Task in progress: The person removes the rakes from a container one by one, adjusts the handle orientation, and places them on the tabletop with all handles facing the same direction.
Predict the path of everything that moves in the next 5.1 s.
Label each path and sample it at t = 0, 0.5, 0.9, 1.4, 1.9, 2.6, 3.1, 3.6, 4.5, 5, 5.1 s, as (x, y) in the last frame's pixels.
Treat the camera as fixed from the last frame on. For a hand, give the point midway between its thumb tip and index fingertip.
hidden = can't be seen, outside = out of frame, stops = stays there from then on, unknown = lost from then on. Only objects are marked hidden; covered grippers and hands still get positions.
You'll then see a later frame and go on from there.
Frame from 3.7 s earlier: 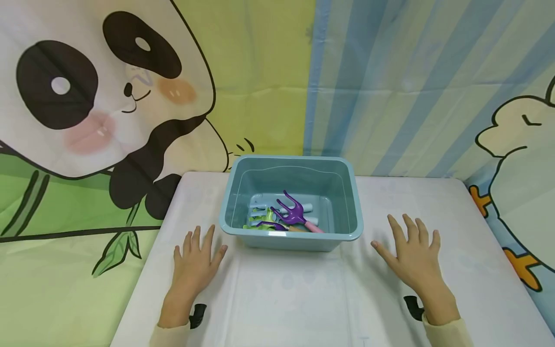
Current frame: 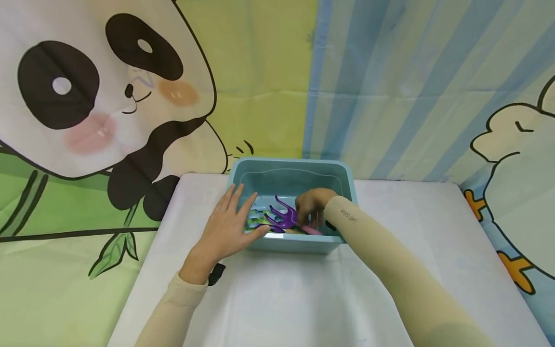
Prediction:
purple rake with pink handle: (297, 225) (297, 224) (297, 219) (294, 224) (298, 211) (324, 174) (361, 171) (384, 181) (377, 211) stops
right hand: (298, 226) (301, 225) (297, 221) (293, 224) (297, 212) (324, 177) (362, 174) (382, 183) (375, 211) stops

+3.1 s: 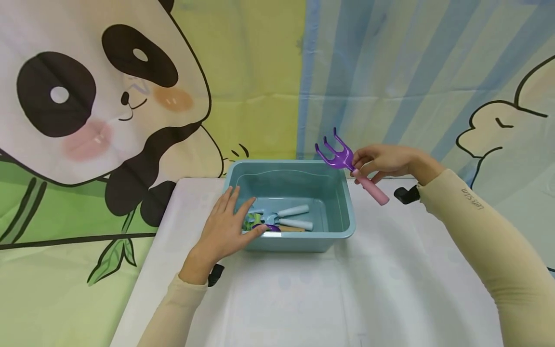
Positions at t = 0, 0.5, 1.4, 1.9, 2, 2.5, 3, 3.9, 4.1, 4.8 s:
purple rake with pink handle: (352, 169) (375, 179) (370, 208) stops
right hand: (354, 172) (374, 180) (369, 208) (367, 210) (367, 211) (369, 213) (362, 209) (310, 187) (291, 183) (276, 195)

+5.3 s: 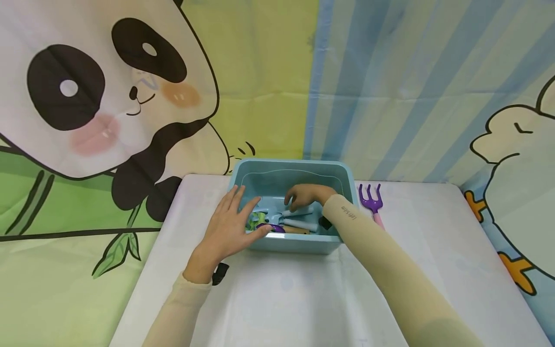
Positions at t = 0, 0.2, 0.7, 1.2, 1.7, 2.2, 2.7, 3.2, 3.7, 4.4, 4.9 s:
light blue rake: (284, 214) (284, 214) (285, 216) (287, 215) (294, 206) (295, 195) (303, 182) (325, 175) (364, 177) (401, 197) (408, 210)
right hand: (285, 208) (286, 214) (289, 215) (291, 216) (293, 208) (297, 198) (306, 187) (329, 182) (367, 182) (400, 201) (408, 214)

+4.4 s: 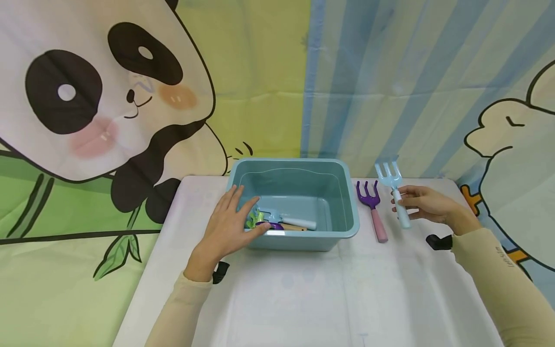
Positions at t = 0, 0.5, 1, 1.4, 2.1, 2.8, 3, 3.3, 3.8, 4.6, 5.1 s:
light blue rake: (396, 193) (405, 205) (402, 210) (399, 209) (397, 208) (392, 210) stops
right hand: (396, 197) (405, 210) (401, 214) (399, 214) (396, 214) (399, 200) (393, 188) (372, 175) (316, 165) (280, 197) (284, 213)

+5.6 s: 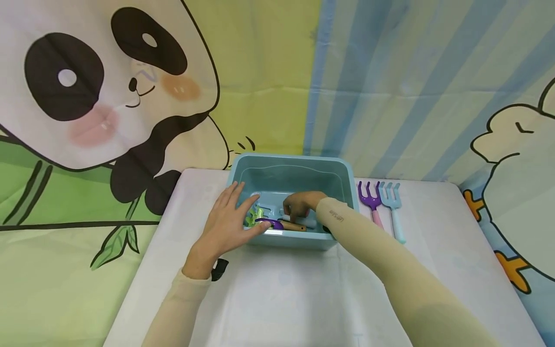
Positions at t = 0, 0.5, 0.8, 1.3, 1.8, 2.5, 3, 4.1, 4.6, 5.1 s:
light blue rake: (284, 216) (284, 216) (284, 212) (291, 204) (293, 197) (296, 182) (311, 164) (392, 178) (419, 195) (428, 209)
right hand: (287, 220) (289, 220) (286, 215) (289, 204) (290, 197) (297, 184) (311, 170) (392, 185) (417, 200) (426, 214)

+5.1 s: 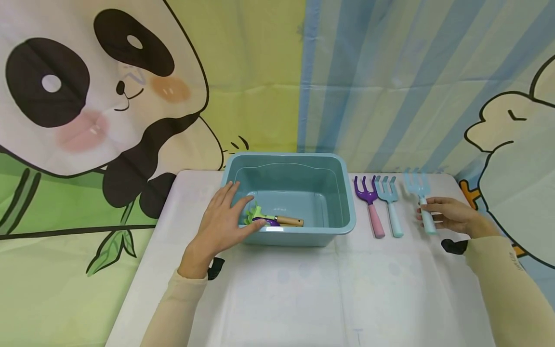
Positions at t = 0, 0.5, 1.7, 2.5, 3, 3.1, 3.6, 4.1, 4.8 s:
light blue rake: (423, 201) (417, 206) (415, 207) stops
right hand: (422, 207) (417, 211) (415, 212) (413, 213) (408, 197) (402, 192) (362, 173) (318, 162) (271, 202)

